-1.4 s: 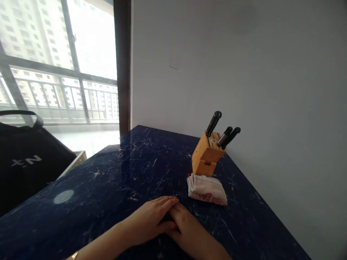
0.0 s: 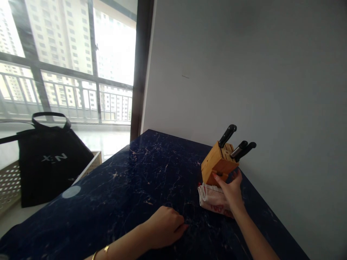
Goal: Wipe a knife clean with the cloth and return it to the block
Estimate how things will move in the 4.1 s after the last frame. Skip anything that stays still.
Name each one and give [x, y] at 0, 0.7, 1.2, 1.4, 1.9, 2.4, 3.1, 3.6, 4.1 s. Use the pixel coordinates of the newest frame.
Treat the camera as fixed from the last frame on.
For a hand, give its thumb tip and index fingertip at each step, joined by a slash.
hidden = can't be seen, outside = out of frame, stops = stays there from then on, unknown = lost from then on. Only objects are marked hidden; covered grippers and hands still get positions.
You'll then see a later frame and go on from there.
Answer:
wooden knife block: [218, 165] [202, 160] [173, 152] [168, 151] [163, 149] [161, 150] [158, 150] stops
knife with silver and black handle: [238, 150] [221, 145] [187, 135] [179, 133] [173, 131] [170, 131] [166, 130] stops
right hand: [217, 174]/[237, 167] [195, 168]/[215, 161] [168, 161]/[186, 149] [161, 158]/[179, 147] [155, 159]/[172, 147] [157, 161]/[171, 148] [156, 162]/[167, 150] [176, 184]/[171, 171] [222, 212]/[218, 206]

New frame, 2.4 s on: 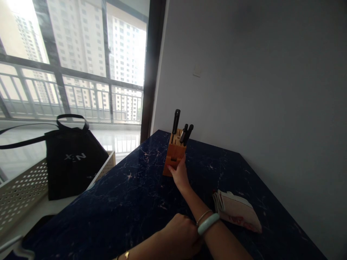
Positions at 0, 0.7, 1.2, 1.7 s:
right hand: [170, 165]/[184, 151] [169, 165]/[180, 154] [192, 190]/[186, 176] [242, 225]/[237, 218]

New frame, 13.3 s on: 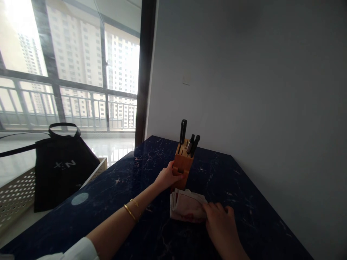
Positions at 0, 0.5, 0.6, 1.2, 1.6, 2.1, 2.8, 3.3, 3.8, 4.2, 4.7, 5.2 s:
wooden knife block: [183, 165] [193, 166] [195, 166] [197, 167] [199, 167] stops
knife with silver and black handle: [190, 144] [204, 146] [204, 146] [207, 147] [209, 147] [210, 147] [213, 148] stops
left hand: [183, 177]/[176, 165] [194, 179]/[185, 168] [195, 179]/[186, 168] [197, 180]/[189, 168] [199, 180]/[191, 168] [200, 180]/[193, 169] [200, 179]/[194, 166] [181, 179]/[181, 179] [178, 188]/[177, 191] [179, 194]/[179, 189] [180, 195]/[180, 192] [180, 195]/[180, 192]
right hand: [214, 215]/[202, 209] [215, 213]/[204, 208] [215, 213]/[203, 208] [213, 213]/[203, 207] [212, 213]/[203, 205] [210, 213]/[201, 204] [206, 216]/[201, 208] [199, 212]/[197, 208] [199, 204]/[197, 200] [198, 207]/[198, 197] [199, 213]/[201, 205] [201, 222]/[201, 208]

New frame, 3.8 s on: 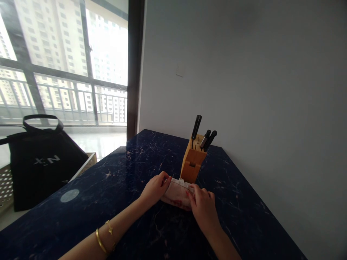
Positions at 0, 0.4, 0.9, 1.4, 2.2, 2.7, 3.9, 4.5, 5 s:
white and red cloth: [178, 194] [180, 195] [182, 197] [182, 196] [196, 194] [223, 189] [217, 190] [222, 192] [219, 193]
left hand: [170, 178]/[170, 181] [172, 184]/[172, 179] [172, 185]/[172, 182] [173, 185]/[173, 182] [173, 184]/[170, 195] [172, 182]/[170, 194] [173, 183]/[170, 196] [174, 184]/[171, 197] [184, 147]/[185, 150]
right hand: [191, 192]/[189, 188] [190, 195]/[190, 186] [191, 200]/[192, 193] [192, 208]/[192, 196] [211, 196]/[209, 194] [234, 182]/[235, 183] [215, 187]/[218, 187] [226, 181]/[228, 180] [221, 188]/[221, 191]

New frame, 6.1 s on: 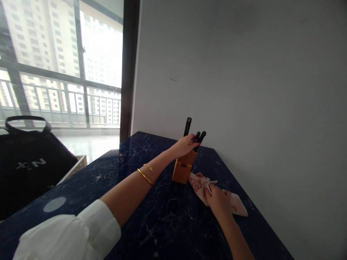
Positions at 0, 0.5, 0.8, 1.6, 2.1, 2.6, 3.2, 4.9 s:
white and red cloth: [210, 191] [211, 192] [210, 192] [210, 200] [208, 205] [206, 205] [205, 205] [192, 210]
knife with silver and black handle: [195, 140] [198, 118] [170, 99] [168, 178] [173, 189] [175, 195] [172, 187] [176, 189]
left hand: [200, 144]/[199, 143] [205, 103]/[206, 102] [158, 79]/[165, 81] [154, 176]/[155, 177] [162, 194]/[162, 189] [166, 198]/[168, 203] [164, 197]/[163, 202] [165, 203]/[164, 208]
right hand: [208, 188]/[206, 191] [207, 188]/[206, 190] [206, 188]/[205, 190] [189, 195]/[187, 194] [189, 187]/[187, 186] [189, 187]/[188, 190] [187, 186]/[187, 183] [172, 194]/[171, 192]

